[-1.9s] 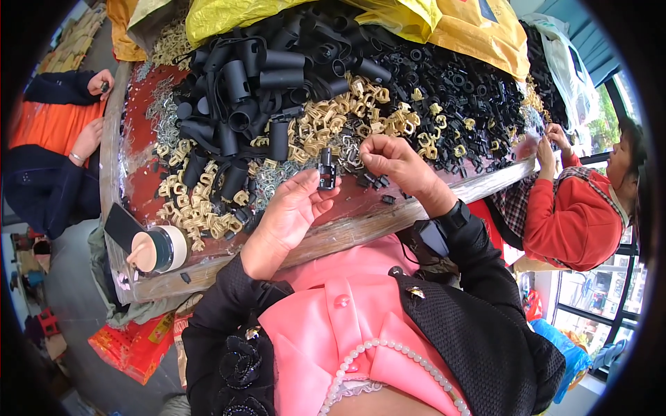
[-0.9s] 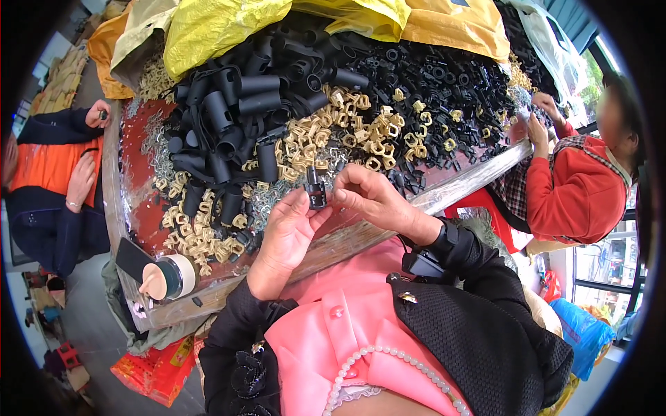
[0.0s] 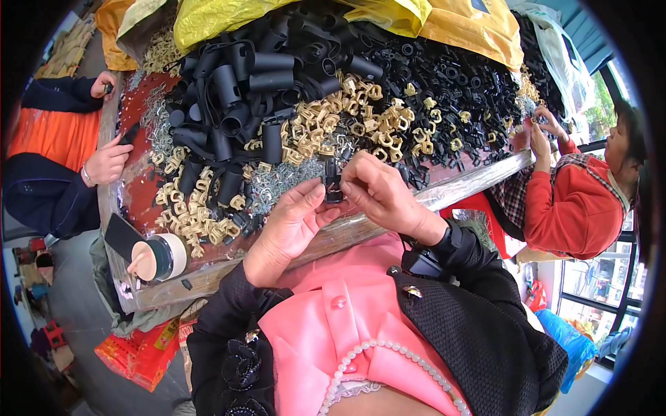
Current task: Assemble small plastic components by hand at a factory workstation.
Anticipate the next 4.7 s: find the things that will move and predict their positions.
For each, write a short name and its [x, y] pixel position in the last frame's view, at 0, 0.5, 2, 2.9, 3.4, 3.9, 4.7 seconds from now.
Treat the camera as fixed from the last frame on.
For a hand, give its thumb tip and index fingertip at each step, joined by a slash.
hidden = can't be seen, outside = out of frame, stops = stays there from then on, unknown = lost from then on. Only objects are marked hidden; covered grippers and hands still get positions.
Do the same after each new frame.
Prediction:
black plastic mechanism body with stem: [332, 183] [335, 187] [340, 193] [337, 197] [335, 192] [341, 190] [348, 191]
gold plastic clip: hidden hidden [354, 188] [336, 201] [334, 196] [341, 196] [348, 197]
small black plastic button: hidden hidden hidden [386, 191] [379, 190] [370, 188] [358, 194]
left hand: [315, 185]/[330, 182] [323, 189]/[337, 187] [330, 197]/[338, 190] [328, 197]/[339, 200] [325, 195]/[336, 196] [329, 195]/[340, 194] [341, 198]/[347, 191]
right hand: [345, 186]/[351, 181] [348, 194]/[350, 189] [364, 184]/[350, 178] [390, 197]/[391, 183] [384, 173]/[383, 168] [377, 178]/[368, 176] [355, 204]/[359, 190]

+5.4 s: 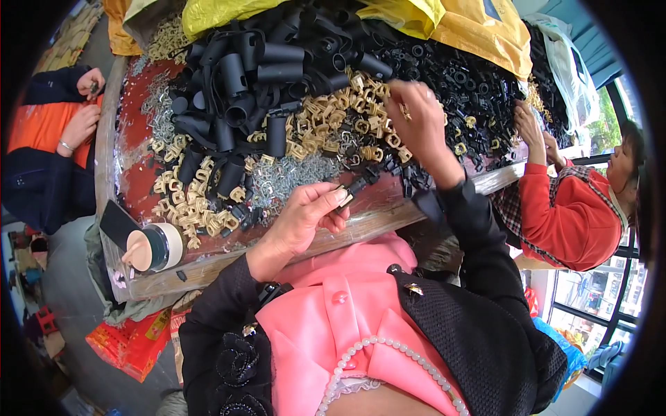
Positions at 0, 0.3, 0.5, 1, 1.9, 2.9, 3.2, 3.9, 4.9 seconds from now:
black plastic mechanism body with stem: [350, 192] [343, 190] [335, 185] [338, 179] hidden hidden hidden hidden hidden
gold plastic clip: [344, 198] [339, 196] [332, 192] [329, 180] hidden hidden hidden hidden hidden
black cylindrical plastic housing: [375, 67] [381, 66] [402, 75] [399, 174] [363, 204] [365, 209] [363, 194] [371, 189] hidden
left hand: [338, 195]/[348, 199] [336, 191]/[343, 189] [327, 188]/[334, 183] [328, 177]/[334, 171] [342, 200]/[346, 192] [348, 188]/[349, 177] [357, 198]/[359, 179] [356, 200]/[356, 172] [392, 180]/[385, 162]
right hand: [388, 101]/[391, 88] [379, 74]/[384, 55] [405, 87]/[409, 72] [407, 164]/[387, 151] [354, 228]/[353, 180] [362, 250]/[336, 175] [349, 228]/[344, 166] [354, 215]/[352, 166] [480, 279]/[483, 266]

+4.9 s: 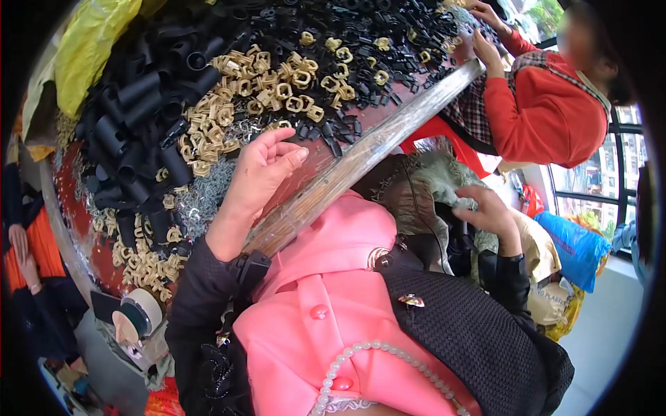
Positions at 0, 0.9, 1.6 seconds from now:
left hand: [305, 151]/[295, 133] [248, 175]/[233, 153] [274, 183]/[269, 176]
right hand: [463, 209]/[461, 193] [319, 147]/[322, 141] [282, 170]/[280, 179]

